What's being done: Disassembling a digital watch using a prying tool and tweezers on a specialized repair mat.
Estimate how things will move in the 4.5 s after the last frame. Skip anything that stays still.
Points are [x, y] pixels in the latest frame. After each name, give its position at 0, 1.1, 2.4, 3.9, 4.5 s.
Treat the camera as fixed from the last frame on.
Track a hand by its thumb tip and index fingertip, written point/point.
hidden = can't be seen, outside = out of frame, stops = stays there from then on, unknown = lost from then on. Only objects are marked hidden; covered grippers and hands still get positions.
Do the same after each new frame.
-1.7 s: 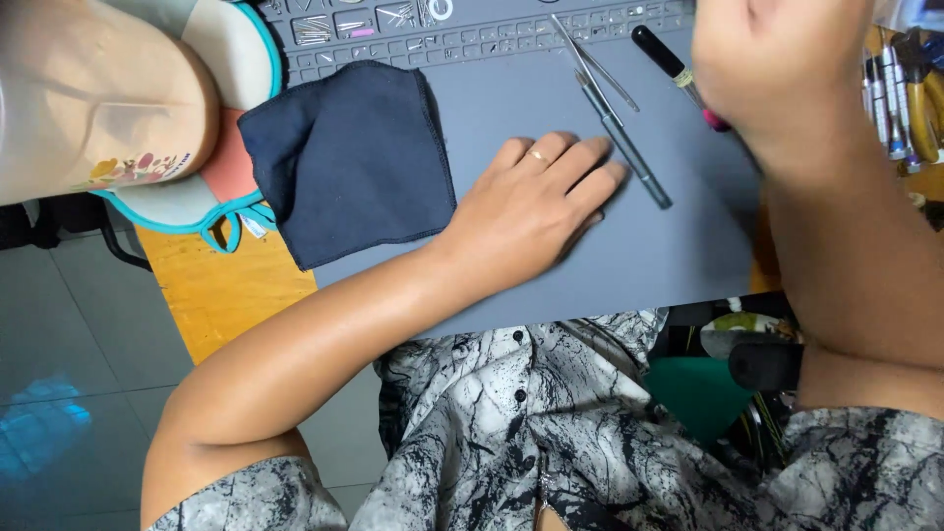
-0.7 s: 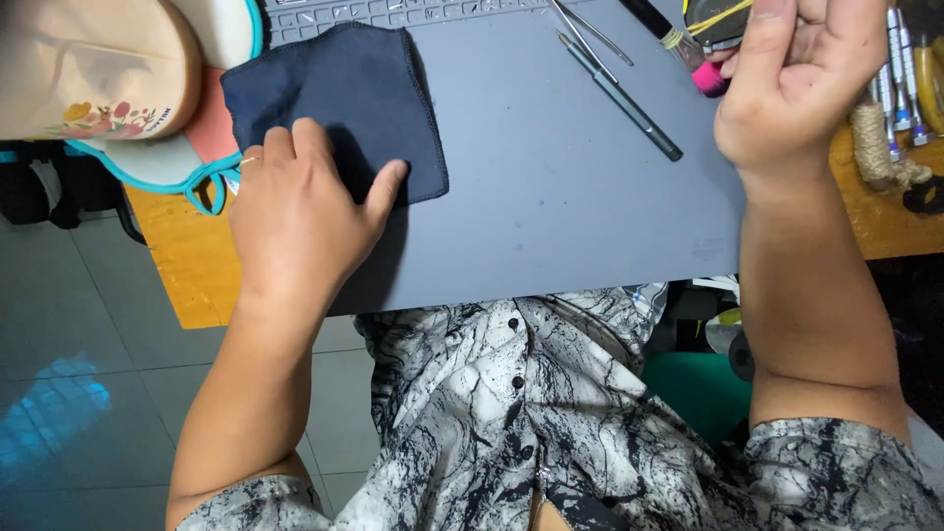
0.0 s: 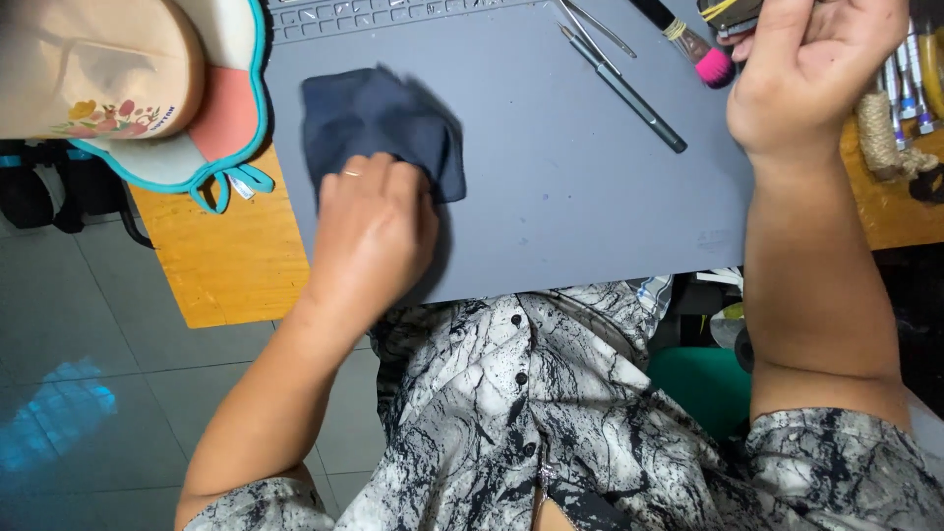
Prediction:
dark navy cloth: [381, 130] [291, 112] stops
black and yellow digital watch case: [732, 12] [655, 47] [509, 23] [524, 41] [522, 40]
yellow rubber band: [720, 9] [657, 56] [519, 17] [529, 48] [530, 54]
left hand: [417, 198]/[410, 199] [328, 194]/[319, 163] [492, 21]/outside [510, 43]/[548, 11] [506, 36]/[550, 27]
right hand: outside [699, 24]/outside [774, 458]/[671, 388] [546, 49]/[557, 45] [550, 53]/[560, 46]

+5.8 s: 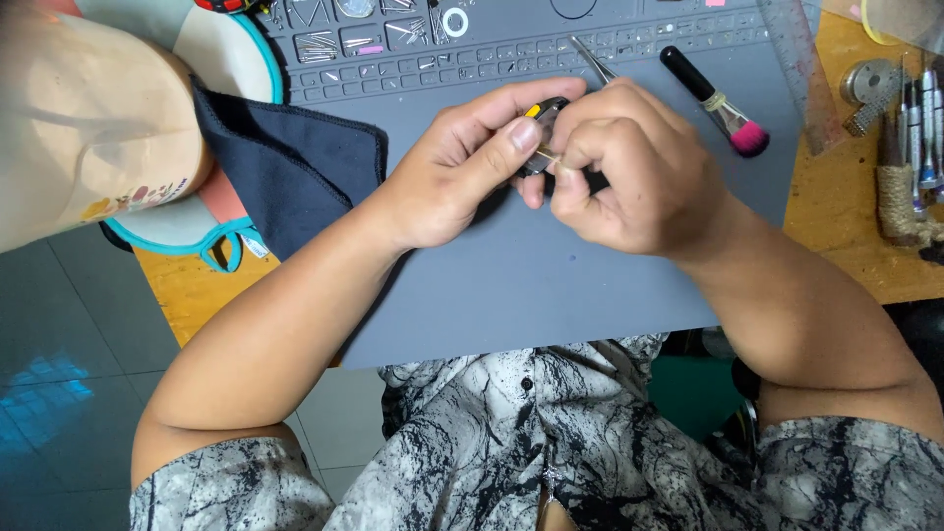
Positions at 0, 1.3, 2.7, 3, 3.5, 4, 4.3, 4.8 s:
black and yellow digital watch case: [541, 133] [527, 136] [524, 112] [526, 91] [538, 101] [545, 119] [544, 123] [531, 112]
yellow rubber band: [547, 155] [569, 126] hidden outside stops
left hand: [530, 131]/[577, 89] [542, 147]/[552, 108] [526, 135]/[549, 78] [506, 116]/[537, 53] [536, 153]/[545, 53] [538, 159]/[564, 74] [539, 156]/[565, 78] [534, 139]/[548, 74]
right hand: [561, 157]/[579, 162] [600, 115]/[583, 109] outside/[713, 0] outside [552, 128]/[562, 104] [554, 132]/[578, 111] [561, 135]/[576, 127] [574, 129]/[583, 101]

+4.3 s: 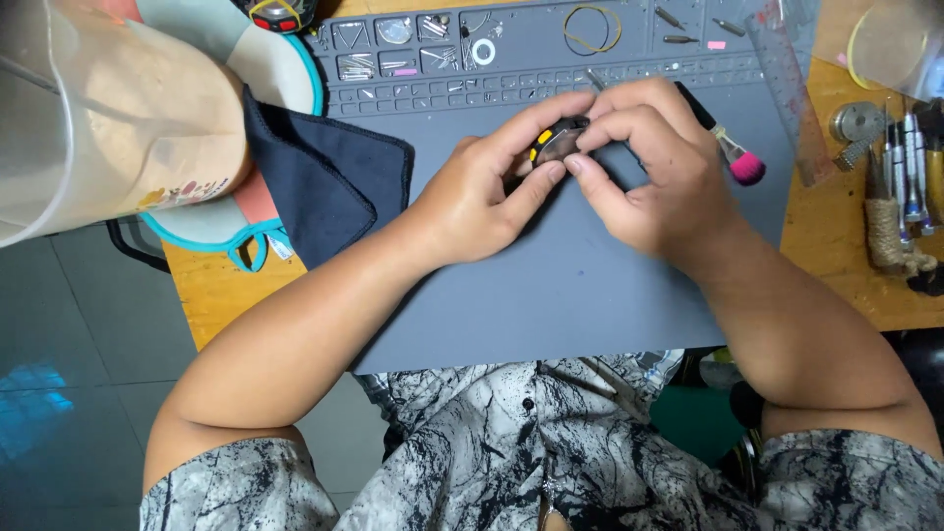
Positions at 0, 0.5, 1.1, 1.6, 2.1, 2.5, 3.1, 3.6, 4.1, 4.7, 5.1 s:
black and yellow digital watch case: [558, 143] [547, 133] [542, 159] [549, 171] [542, 160] stops
metal tweezers: [596, 81] [596, 81] [596, 81] [619, 104] [698, 103] stops
left hand: [557, 168]/[584, 99] [553, 152]/[568, 95] [548, 171]/[572, 118] [566, 179]/[570, 136] [591, 275]/[575, 224] [471, 393]/[473, 391] [454, 396]/[478, 377] [467, 379]/[468, 372] [483, 413]/[484, 416] [506, 360]/[490, 373] [510, 356]/[490, 377]
right hand: [578, 149]/[592, 142] [590, 144]/[600, 119] [679, 97]/[670, 71] [635, 126]/[641, 100] [709, 238]/[713, 219] [596, 387]/[576, 377] [565, 394]/[548, 390] [585, 381]/[578, 378] [593, 418]/[585, 413] [547, 358]/[549, 350] [572, 287]/[565, 282]

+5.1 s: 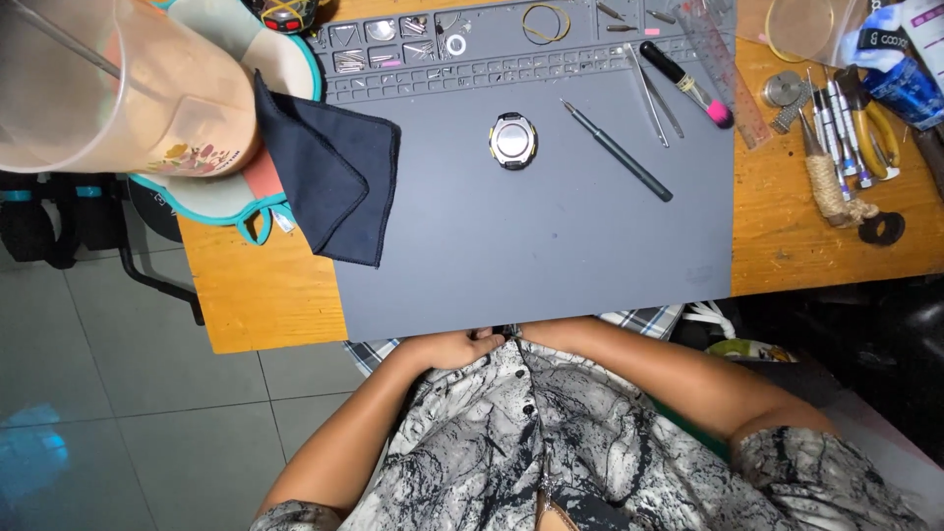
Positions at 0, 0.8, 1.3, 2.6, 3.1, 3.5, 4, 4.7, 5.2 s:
dark precision screwdriver: [621, 153] [621, 153] [581, 132] [665, 147] [671, 153] [661, 144] [644, 128] [561, 133] [556, 124]
left hand: [501, 339]/[483, 361] [515, 350]/[509, 348] [512, 146]/[505, 156] [519, 151]/[509, 128] [509, 138]/[511, 118] [529, 171]/[532, 105] [575, 201]/[576, 159] [526, 151]/[520, 153] [517, 139]/[518, 133]
right hand: [562, 284]/[556, 283] [577, 380]/[551, 363] [570, 127]/[583, 116] outside/[648, 14] [617, 33]/[619, 39] [639, 16]/[640, 18] [604, 104]/[603, 109] [620, 77]/[620, 61] [627, 73]/[618, 61]

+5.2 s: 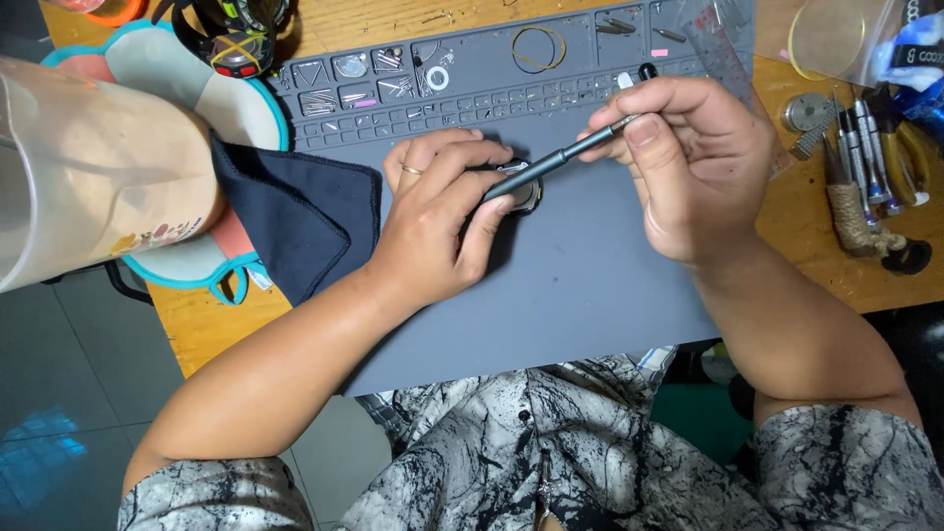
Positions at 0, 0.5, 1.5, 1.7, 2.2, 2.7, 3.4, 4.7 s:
dark precision screwdriver: [553, 161] [543, 157] [541, 159] [541, 152] [579, 189] [711, 90] [633, 146] [598, 143]
small screwdriver bit: hidden hidden [616, 136] [612, 111] [651, 131] [562, 117] [541, 166] [531, 166]
left hand: [508, 196]/[509, 183] [505, 188]/[502, 180] [498, 180]/[509, 162] [500, 188]/[514, 165] [544, 243]/[536, 216] [525, 225]/[513, 178] [527, 236]/[523, 188] [529, 237]/[523, 188]
right hand: [636, 121]/[625, 104] [631, 123]/[644, 95] [593, 160]/[624, 80] [576, 169]/[580, 111] [560, 203]/[544, 200] [619, 125]/[613, 93] [566, 165]/[560, 155] [552, 178]/[547, 121]

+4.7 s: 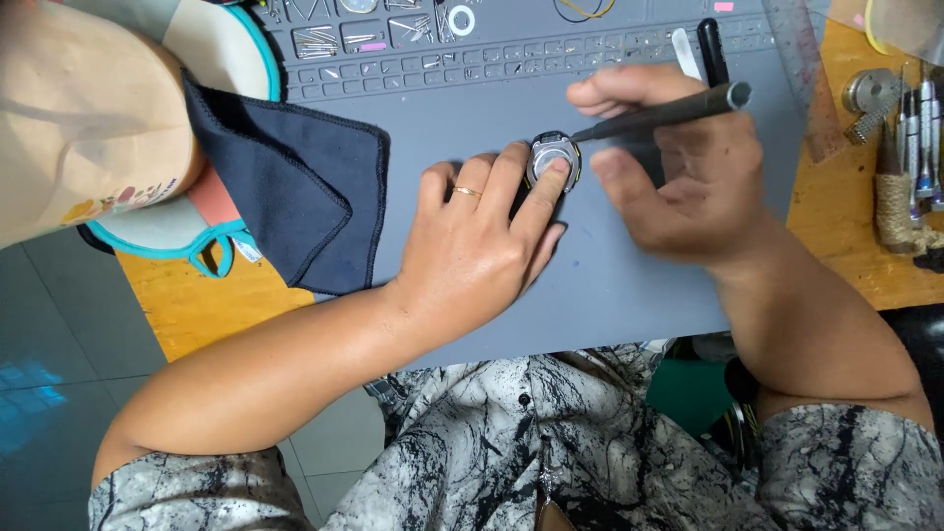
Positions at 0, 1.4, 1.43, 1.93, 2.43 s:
dark precision screwdriver: [664, 114] [677, 98] [679, 100] [681, 101] [686, 85]
right hand: [602, 153]/[603, 83] [641, 132]/[682, 28] [632, 135]/[673, 41] [621, 121]/[658, 53] [630, 118]/[658, 52]

